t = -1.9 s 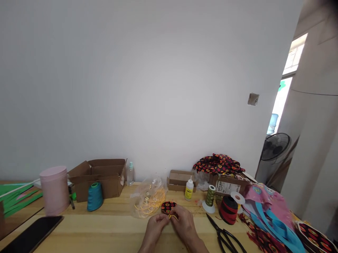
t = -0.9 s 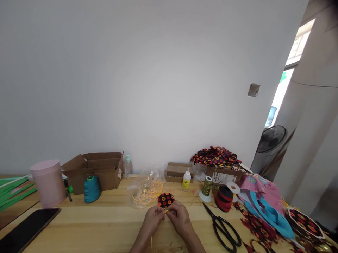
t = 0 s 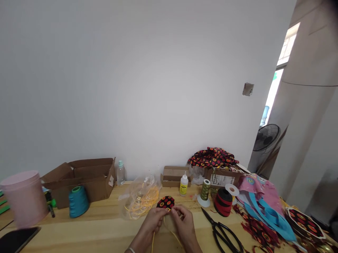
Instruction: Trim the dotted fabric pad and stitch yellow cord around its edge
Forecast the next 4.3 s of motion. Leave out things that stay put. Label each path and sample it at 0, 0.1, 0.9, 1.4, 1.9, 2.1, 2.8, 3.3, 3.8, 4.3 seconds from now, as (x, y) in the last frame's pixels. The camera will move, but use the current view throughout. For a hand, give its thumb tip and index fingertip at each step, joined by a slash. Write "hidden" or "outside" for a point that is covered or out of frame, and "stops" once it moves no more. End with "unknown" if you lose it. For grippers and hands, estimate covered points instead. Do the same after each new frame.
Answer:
length of yellow cord: (165, 221) (162, 219) (167, 213) (166, 213) (162, 221) (161, 222) (163, 217) (166, 213) (168, 213) (169, 219)
left hand: (171, 207)/(164, 216) (168, 206)/(163, 213) (169, 211)/(169, 216) (168, 213)/(170, 214) (167, 210)/(169, 212) (166, 210)/(168, 212) (168, 211)/(169, 216) (169, 213)/(170, 218) (170, 215)/(170, 216) (166, 212)/(166, 206)
right hand: (171, 210)/(170, 210) (169, 213)/(168, 216) (165, 214)/(164, 216) (165, 214)/(164, 215) (163, 219)/(162, 214) (163, 225)/(160, 215) (163, 222)/(161, 214) (167, 214)/(169, 207) stops

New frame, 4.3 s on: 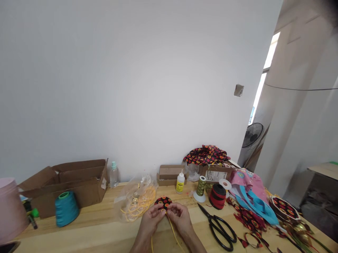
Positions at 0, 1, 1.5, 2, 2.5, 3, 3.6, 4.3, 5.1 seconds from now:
length of yellow cord: (168, 217) (167, 223) (173, 219) (170, 224) (170, 212) (171, 209) (167, 207) (166, 209) (169, 204)
left hand: (165, 210)/(163, 205) (167, 217)/(165, 212) (166, 216)/(164, 214) (165, 212)/(163, 209) (167, 211)/(165, 208) (168, 210)/(169, 211) (166, 210)/(169, 207) (169, 209)/(171, 211) unknown
right hand: (166, 211)/(166, 208) (166, 215)/(166, 219) (210, 232)/(211, 234) unknown

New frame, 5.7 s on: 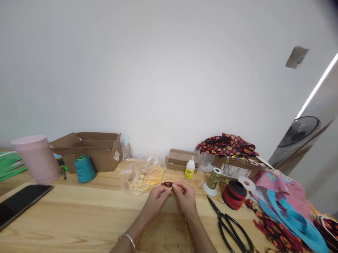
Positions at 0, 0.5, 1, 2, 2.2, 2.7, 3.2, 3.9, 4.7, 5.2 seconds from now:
left hand: (171, 190)/(174, 194) (174, 189)/(180, 191) (170, 186)/(174, 195) (172, 190)/(175, 193) (173, 190)/(177, 191) (173, 191)/(178, 192) (172, 188)/(176, 188) (174, 194)/(180, 198) (170, 190)/(170, 205) (171, 191)/(174, 198)

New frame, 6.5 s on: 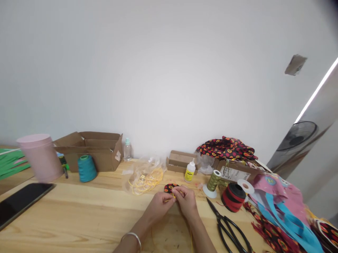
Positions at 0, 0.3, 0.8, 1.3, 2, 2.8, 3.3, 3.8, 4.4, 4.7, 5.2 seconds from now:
length of yellow cord: (174, 197) (173, 194) (173, 191) (170, 192) (169, 191) (171, 201) (169, 205) (173, 209) (175, 209) (173, 203) (171, 194)
left hand: (175, 197)/(173, 209) (170, 191)/(172, 202) (173, 191)/(171, 202) (171, 189)/(166, 202) (170, 188)/(171, 196) (171, 191)/(172, 184) (169, 191)/(171, 184) (170, 193)/(172, 187) (169, 193)/(170, 188) stops
right hand: (173, 189)/(171, 191) (177, 186)/(175, 196) (176, 188)/(172, 191) (172, 194)/(166, 194) (173, 193)/(170, 196) (172, 191)/(170, 195) (170, 193)/(171, 194) (181, 201)/(177, 204) (186, 208)/(186, 221) (171, 187)/(171, 206) (171, 181)/(168, 191)

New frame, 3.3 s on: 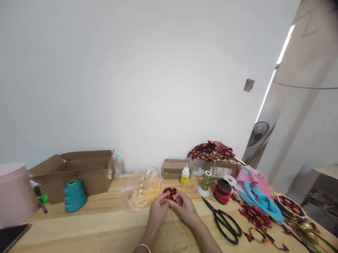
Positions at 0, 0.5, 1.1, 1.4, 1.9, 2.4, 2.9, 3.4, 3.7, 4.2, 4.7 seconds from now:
round dotted fabric pad: (171, 194) (172, 196) (171, 197) (172, 194) (170, 193) (172, 185) (169, 188) (169, 191) stops
length of yellow cord: (172, 214) (177, 217) (178, 216) (176, 210) (172, 202) (175, 202) (173, 202) (165, 224) (163, 225) (161, 227) (161, 227)
left hand: (170, 201)/(170, 193) (172, 202)/(172, 195) (171, 202)/(170, 197) (169, 199)/(168, 195) (171, 199)/(169, 196) (175, 201)/(173, 198) (175, 203)/(174, 199) (173, 200)/(173, 202) (172, 200)/(171, 200) (173, 199)/(173, 202) (172, 198)/(172, 204)
right hand: (172, 202)/(172, 202) (183, 206)/(180, 210) (192, 209)/(192, 222) (172, 195)/(174, 214) (171, 190)/(168, 200) (177, 189)/(176, 197) (176, 192)/(174, 198) (175, 193)/(175, 201) (172, 194)/(171, 200) (171, 196)/(169, 201) (170, 197)/(168, 201)

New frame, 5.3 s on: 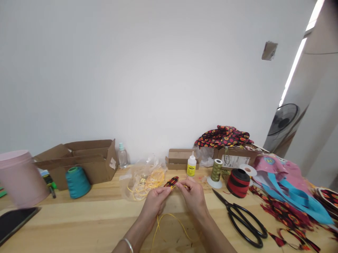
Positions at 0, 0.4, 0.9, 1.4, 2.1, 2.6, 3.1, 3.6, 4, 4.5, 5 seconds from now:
length of yellow cord: (160, 217) (160, 217) (160, 217) (160, 217) (161, 217) (160, 217) (162, 216) (163, 215) (167, 214) (161, 215) (161, 214)
right hand: (177, 183)/(175, 185) (179, 181)/(176, 185) (174, 189)/(170, 189) (175, 187)/(172, 187) (175, 187)/(173, 189) (173, 189)/(171, 192) (175, 184)/(172, 191) (173, 187)/(171, 192) (173, 185)/(173, 193) (170, 186)/(169, 186) (173, 185)/(172, 189)

